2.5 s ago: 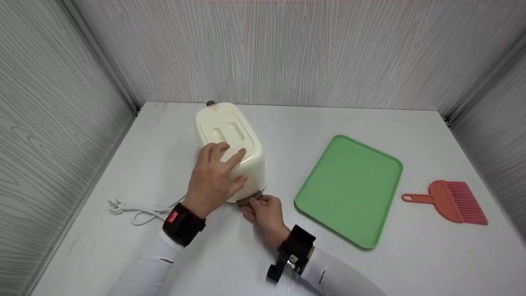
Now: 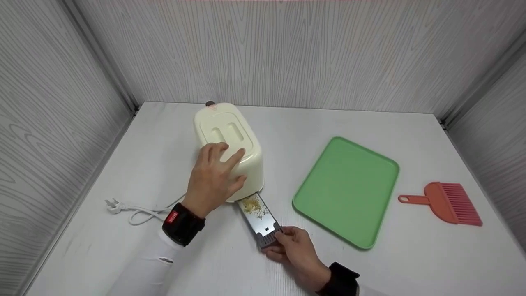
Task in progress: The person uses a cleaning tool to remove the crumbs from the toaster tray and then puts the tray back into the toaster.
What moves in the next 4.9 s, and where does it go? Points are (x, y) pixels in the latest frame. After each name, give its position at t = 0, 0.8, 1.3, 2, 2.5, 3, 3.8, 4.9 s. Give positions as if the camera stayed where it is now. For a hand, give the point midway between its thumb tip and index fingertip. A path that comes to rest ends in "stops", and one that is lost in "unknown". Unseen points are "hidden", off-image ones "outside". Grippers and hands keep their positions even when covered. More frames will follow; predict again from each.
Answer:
metal crumb tray: hidden (265, 225) (281, 227) (307, 199) (315, 189) (315, 180) (308, 181) (306, 185)

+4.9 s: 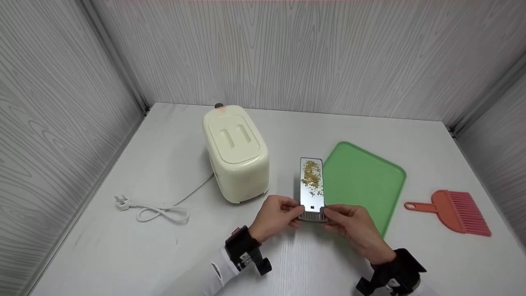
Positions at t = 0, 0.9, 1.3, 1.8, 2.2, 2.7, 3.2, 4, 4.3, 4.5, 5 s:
orange hand brush: (450, 211) (450, 211) (450, 211) (450, 211) (462, 203) (462, 203) (457, 195) (448, 181) (426, 178) (413, 178) (393, 181)
right hand: (320, 206) (336, 204) (384, 194) (404, 200) (406, 202) (407, 199) (433, 181) (471, 155) (459, 154) (447, 155) (425, 161)

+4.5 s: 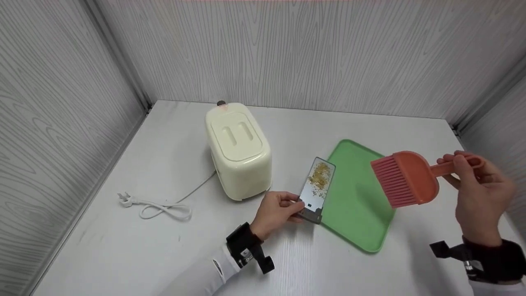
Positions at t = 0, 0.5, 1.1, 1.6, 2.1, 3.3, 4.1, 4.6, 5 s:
metal crumb tray: (317, 190) (318, 191) (318, 192) (314, 196) (315, 213) (319, 200) (320, 199) (315, 211) (317, 209)
orange hand brush: (417, 176) (397, 179) (382, 182) (362, 185) (347, 185) (355, 178) (360, 174) (349, 185) (351, 184)
left hand: (300, 199) (300, 200) (301, 201) (302, 202) (306, 202) (308, 201) (307, 201) (311, 199) (313, 198)
right hand: (450, 154) (429, 159) (417, 161) (395, 159) (373, 159) (382, 156) (392, 156) (378, 165) (378, 163)

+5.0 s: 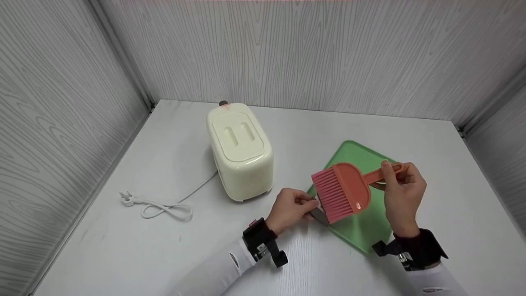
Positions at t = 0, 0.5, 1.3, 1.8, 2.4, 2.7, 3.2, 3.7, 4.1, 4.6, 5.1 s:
metal crumb tray: (319, 211) (324, 199) (330, 197) (329, 200) (331, 200) (330, 198) (330, 197) (330, 202) (330, 200) stops
orange hand brush: (353, 187) (359, 179) (373, 172) (364, 168) (365, 168) (371, 167) (377, 163) (357, 170) (361, 169) (372, 171) (377, 169)
right hand: (382, 165) (389, 159) (404, 156) (398, 157) (396, 157) (402, 157) (410, 156) (391, 161) (394, 160) (403, 158) (407, 157)

